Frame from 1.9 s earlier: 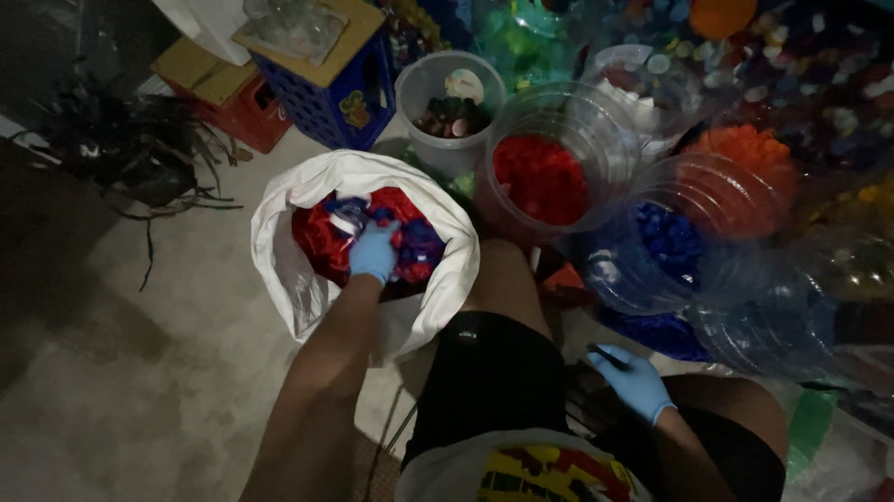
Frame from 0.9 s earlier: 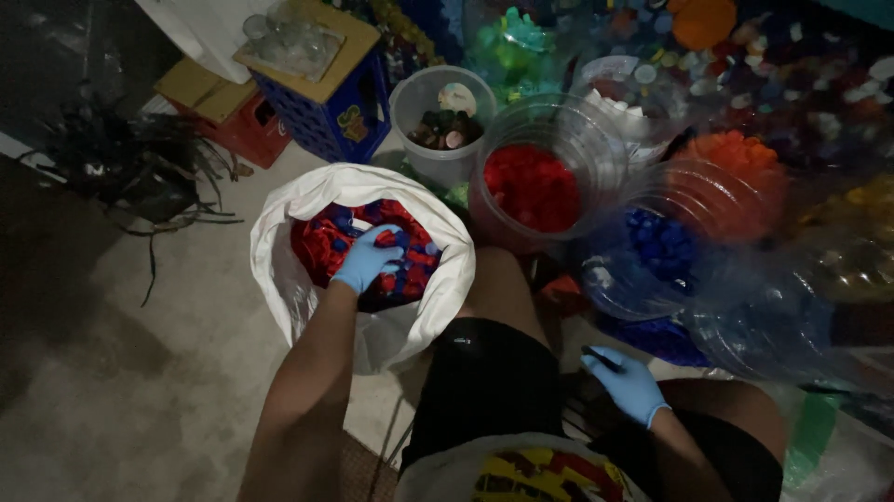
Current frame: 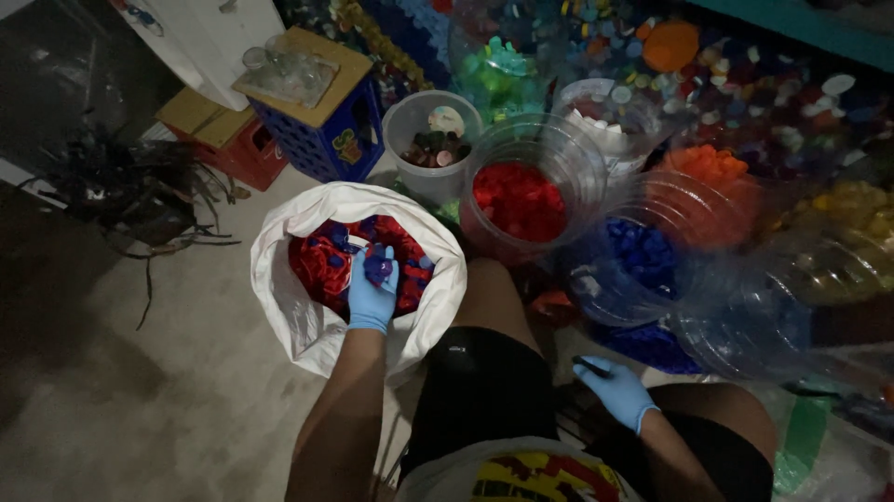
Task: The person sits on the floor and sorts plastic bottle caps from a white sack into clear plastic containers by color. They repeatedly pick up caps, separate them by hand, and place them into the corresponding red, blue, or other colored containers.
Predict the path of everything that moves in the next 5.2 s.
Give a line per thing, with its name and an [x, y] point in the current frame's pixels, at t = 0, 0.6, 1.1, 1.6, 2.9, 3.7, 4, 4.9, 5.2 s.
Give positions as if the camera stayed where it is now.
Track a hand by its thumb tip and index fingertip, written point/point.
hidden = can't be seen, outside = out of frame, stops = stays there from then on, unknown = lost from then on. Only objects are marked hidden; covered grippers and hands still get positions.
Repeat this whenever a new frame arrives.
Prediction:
handful of blue and red bottle caps: [377, 268] [380, 270] [383, 270] [425, 251] [643, 322] [626, 333] [631, 336] [607, 324] [607, 325]
small black hand tool: [591, 368] [590, 370] [589, 371] [592, 368] [676, 364] [800, 305] hidden hidden hidden
left hand: [360, 255]/[369, 246] [361, 258]/[370, 246] [363, 259]/[371, 249] [407, 240]/[419, 222] [640, 288]/[654, 294] [610, 307]/[624, 301] [619, 310]/[631, 305] [599, 294]/[617, 290] [597, 295]/[614, 293]
right hand: [580, 373]/[579, 364] [578, 375]/[577, 367] [576, 375]/[574, 370] [583, 375]/[578, 367] [652, 346]/[673, 324] [812, 305]/[840, 296] [870, 321]/[886, 313] [617, 348]/[633, 323] [633, 353]/[631, 345]

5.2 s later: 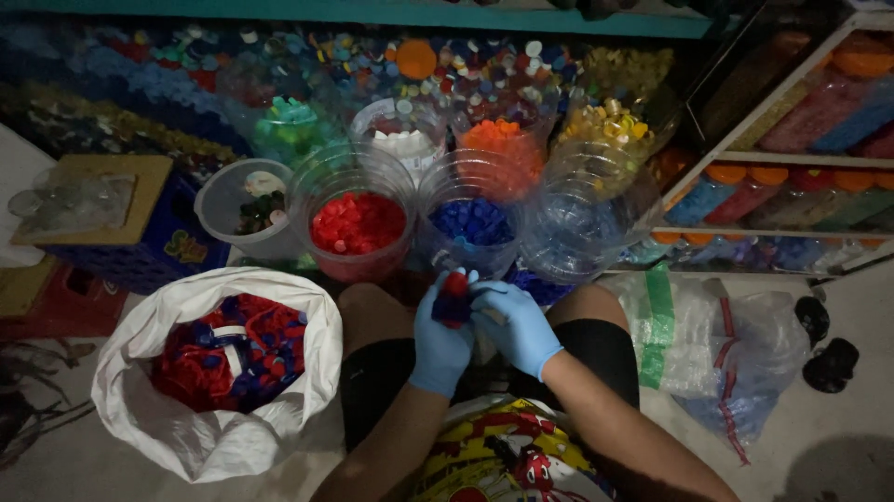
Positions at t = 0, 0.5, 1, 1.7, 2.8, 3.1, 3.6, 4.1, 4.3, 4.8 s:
small black hand tool: hidden [501, 222] [492, 211] hidden [495, 201] [485, 196] [486, 209] hidden hidden hidden
left hand: [432, 279]/[446, 272] [434, 287]/[443, 281] [428, 283]/[438, 276] [433, 278]/[448, 271] [427, 281]/[436, 277] [421, 282]/[432, 276] [426, 281]/[438, 274] [440, 279]/[458, 273] [443, 284]/[466, 270] [456, 278]/[469, 276]
right hand: [472, 311]/[469, 306] [488, 225]/[495, 214] [480, 212]/[487, 200] [460, 329]/[468, 307] [475, 206]/[487, 191] [472, 201]/[482, 187] [470, 211]/[476, 192] [456, 331]/[452, 297] [458, 329]/[455, 296] [463, 309]/[461, 282]

